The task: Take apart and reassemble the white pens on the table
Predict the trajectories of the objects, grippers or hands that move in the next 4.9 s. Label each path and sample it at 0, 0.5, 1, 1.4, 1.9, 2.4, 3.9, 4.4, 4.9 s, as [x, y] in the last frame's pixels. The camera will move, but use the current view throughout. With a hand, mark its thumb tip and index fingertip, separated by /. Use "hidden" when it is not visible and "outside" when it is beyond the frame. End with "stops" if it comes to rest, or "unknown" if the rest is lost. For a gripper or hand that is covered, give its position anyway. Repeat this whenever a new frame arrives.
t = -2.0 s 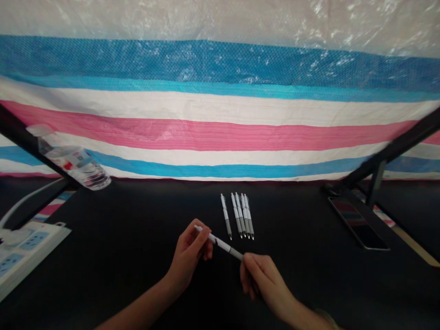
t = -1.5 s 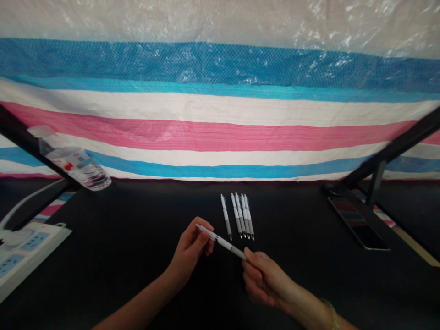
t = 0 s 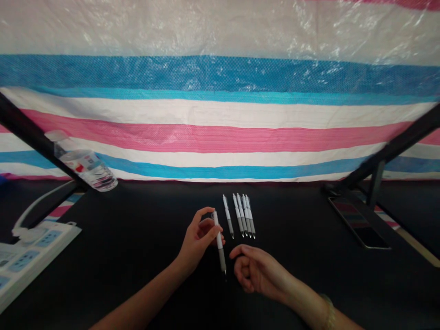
white pen with grey grip: [219, 242] [220, 242] [219, 242] [222, 233] [225, 218] [223, 214] stops
white pen with grey grip: [239, 215] [239, 215] [239, 215] [239, 215] [239, 215] [238, 214] [243, 233] [238, 244] [233, 248]
left hand: [222, 227]/[216, 211] [221, 227]/[214, 210] [220, 225]/[214, 211] [224, 217]/[216, 203] [224, 216]/[223, 205] [230, 241]/[236, 229] [223, 237]/[222, 224] [216, 243]/[216, 246] [213, 241]/[213, 246]
right hand: [241, 245]/[232, 257] [241, 246]/[233, 258] [240, 249]/[233, 258] [240, 252]/[234, 260] [249, 248]/[241, 245] [239, 245]/[234, 241] [276, 234]/[280, 236] [253, 241]/[246, 254] [248, 252]/[245, 249]

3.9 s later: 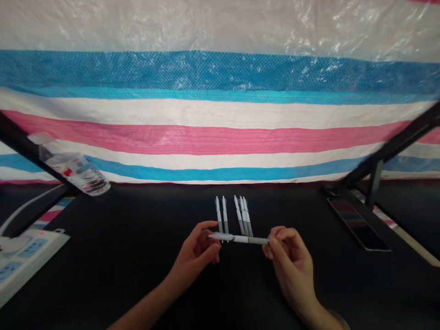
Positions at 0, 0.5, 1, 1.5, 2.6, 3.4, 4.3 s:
white pen with grey grip: [240, 239] [234, 250] [230, 256] [226, 256] [225, 248] [225, 249] [220, 248]
left hand: [219, 244]/[218, 230] [211, 251]/[211, 253] [208, 249]/[208, 253] [203, 251]/[205, 253] [195, 243]/[197, 245] [198, 243]/[199, 247] [200, 245]/[201, 248]
right hand: [274, 240]/[279, 242] [250, 248]/[243, 261] [244, 259]/[242, 256] [252, 249]/[250, 273] [260, 247]/[259, 258] [256, 251]/[252, 255] [249, 249]/[245, 251]

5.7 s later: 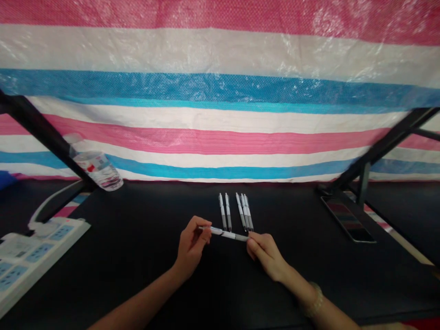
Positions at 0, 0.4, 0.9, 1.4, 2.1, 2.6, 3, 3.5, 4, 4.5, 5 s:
white pen with grey grip: [226, 234] [219, 228] [218, 235] [218, 235] [220, 215] [221, 211] stops
white pen with grey grip: [241, 212] [241, 212] [241, 212] [241, 212] [241, 212] [241, 212] [241, 216] [258, 230] [238, 245] [233, 244] [233, 242]
left hand: [210, 227]/[210, 226] [218, 223]/[217, 219] [219, 224]/[213, 206] [219, 224]/[213, 208] [223, 207]/[221, 193] [221, 219]/[221, 206] [226, 240]/[230, 235] [221, 237]/[222, 228] [223, 239]/[222, 245] [220, 236]/[217, 244] [221, 236]/[218, 240]
right hand: [247, 239]/[253, 258] [234, 247]/[240, 258] [236, 244]/[234, 252] [236, 246]/[235, 255] [236, 251]/[235, 261] [243, 237]/[236, 231] [238, 240]/[234, 238] [270, 230]/[273, 232] [256, 235]/[253, 241] [249, 245]/[245, 243] [252, 233]/[251, 253]

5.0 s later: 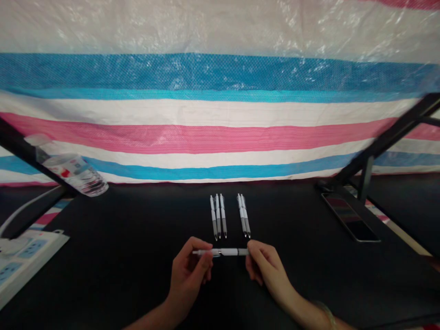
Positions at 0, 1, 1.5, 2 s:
left hand: [212, 248]/[210, 251] [206, 246]/[207, 248] [202, 244]/[203, 246] [200, 243]/[201, 246]
right hand: [248, 242]/[247, 264] [248, 242]/[251, 258] [263, 242]/[263, 246] [269, 240]/[269, 245]

